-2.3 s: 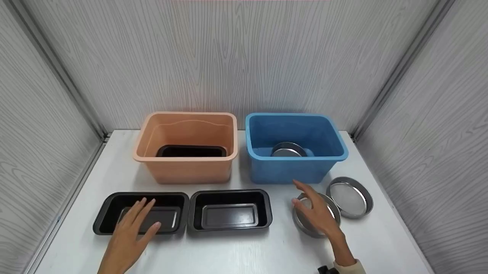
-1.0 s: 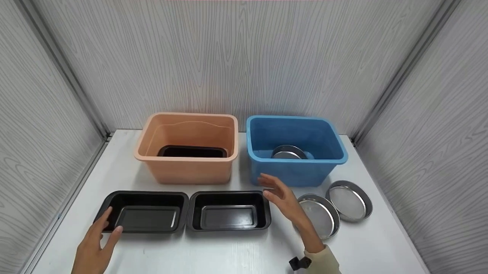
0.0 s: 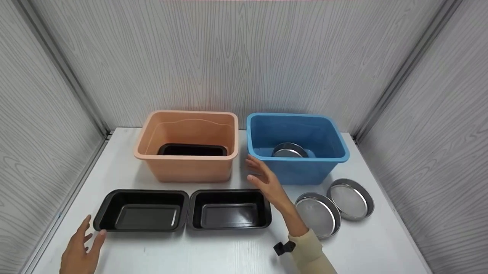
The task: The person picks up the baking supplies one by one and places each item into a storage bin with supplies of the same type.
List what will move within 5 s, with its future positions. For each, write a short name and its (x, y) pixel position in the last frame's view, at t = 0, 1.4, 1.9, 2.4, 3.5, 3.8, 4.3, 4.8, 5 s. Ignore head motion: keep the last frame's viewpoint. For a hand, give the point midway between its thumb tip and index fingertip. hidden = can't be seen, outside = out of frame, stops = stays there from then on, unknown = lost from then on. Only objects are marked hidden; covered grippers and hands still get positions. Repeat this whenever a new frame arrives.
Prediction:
black rectangular loaf pan: (142, 210) (142, 210) (141, 211) (142, 210) (142, 208) (142, 209) (140, 210) (133, 212) (132, 213)
left hand: (93, 217) (92, 214) (98, 211) (103, 206) (106, 202) (105, 202) (103, 206) (93, 214) (92, 215)
right hand: (246, 162) (225, 143) stops

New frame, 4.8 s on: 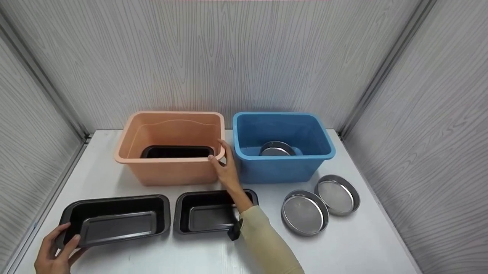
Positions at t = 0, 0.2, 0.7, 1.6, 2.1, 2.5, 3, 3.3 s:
black rectangular loaf pan: (114, 220) (113, 221) (104, 216) (84, 198) (84, 181) (85, 166) (103, 154) (111, 147)
left hand: (72, 224) (70, 225) (59, 223) (33, 213) unknown

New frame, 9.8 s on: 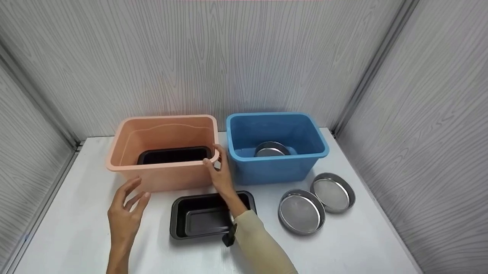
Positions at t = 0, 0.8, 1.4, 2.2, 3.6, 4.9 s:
black rectangular loaf pan: (211, 215) (211, 215) (211, 215) (211, 214) (209, 211) (199, 212)
left hand: (142, 182) (151, 199) (163, 211) (175, 216) (173, 212) (165, 211)

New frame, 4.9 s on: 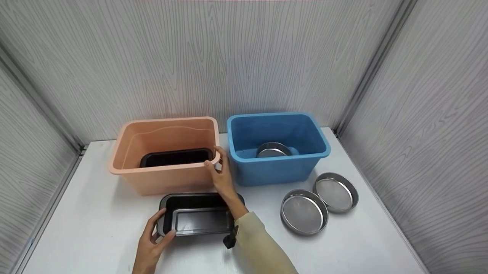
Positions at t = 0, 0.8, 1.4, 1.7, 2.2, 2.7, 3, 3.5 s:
black rectangular loaf pan: (201, 214) (191, 215) (184, 216) (175, 214) (167, 212) (158, 209) (154, 203) (147, 196)
left hand: (167, 214) (155, 214) (145, 217) (134, 218) (124, 218) (112, 216) (106, 215) (99, 209)

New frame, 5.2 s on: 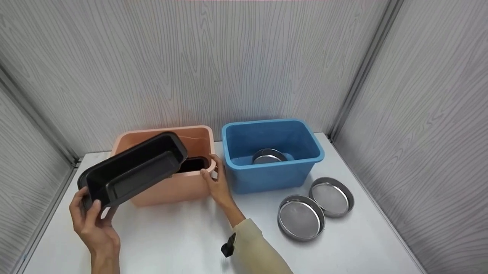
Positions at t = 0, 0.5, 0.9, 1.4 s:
black rectangular loaf pan: (132, 170) (135, 160) (138, 158) (139, 157)
left hand: (91, 188) (96, 177) (104, 172) (107, 169)

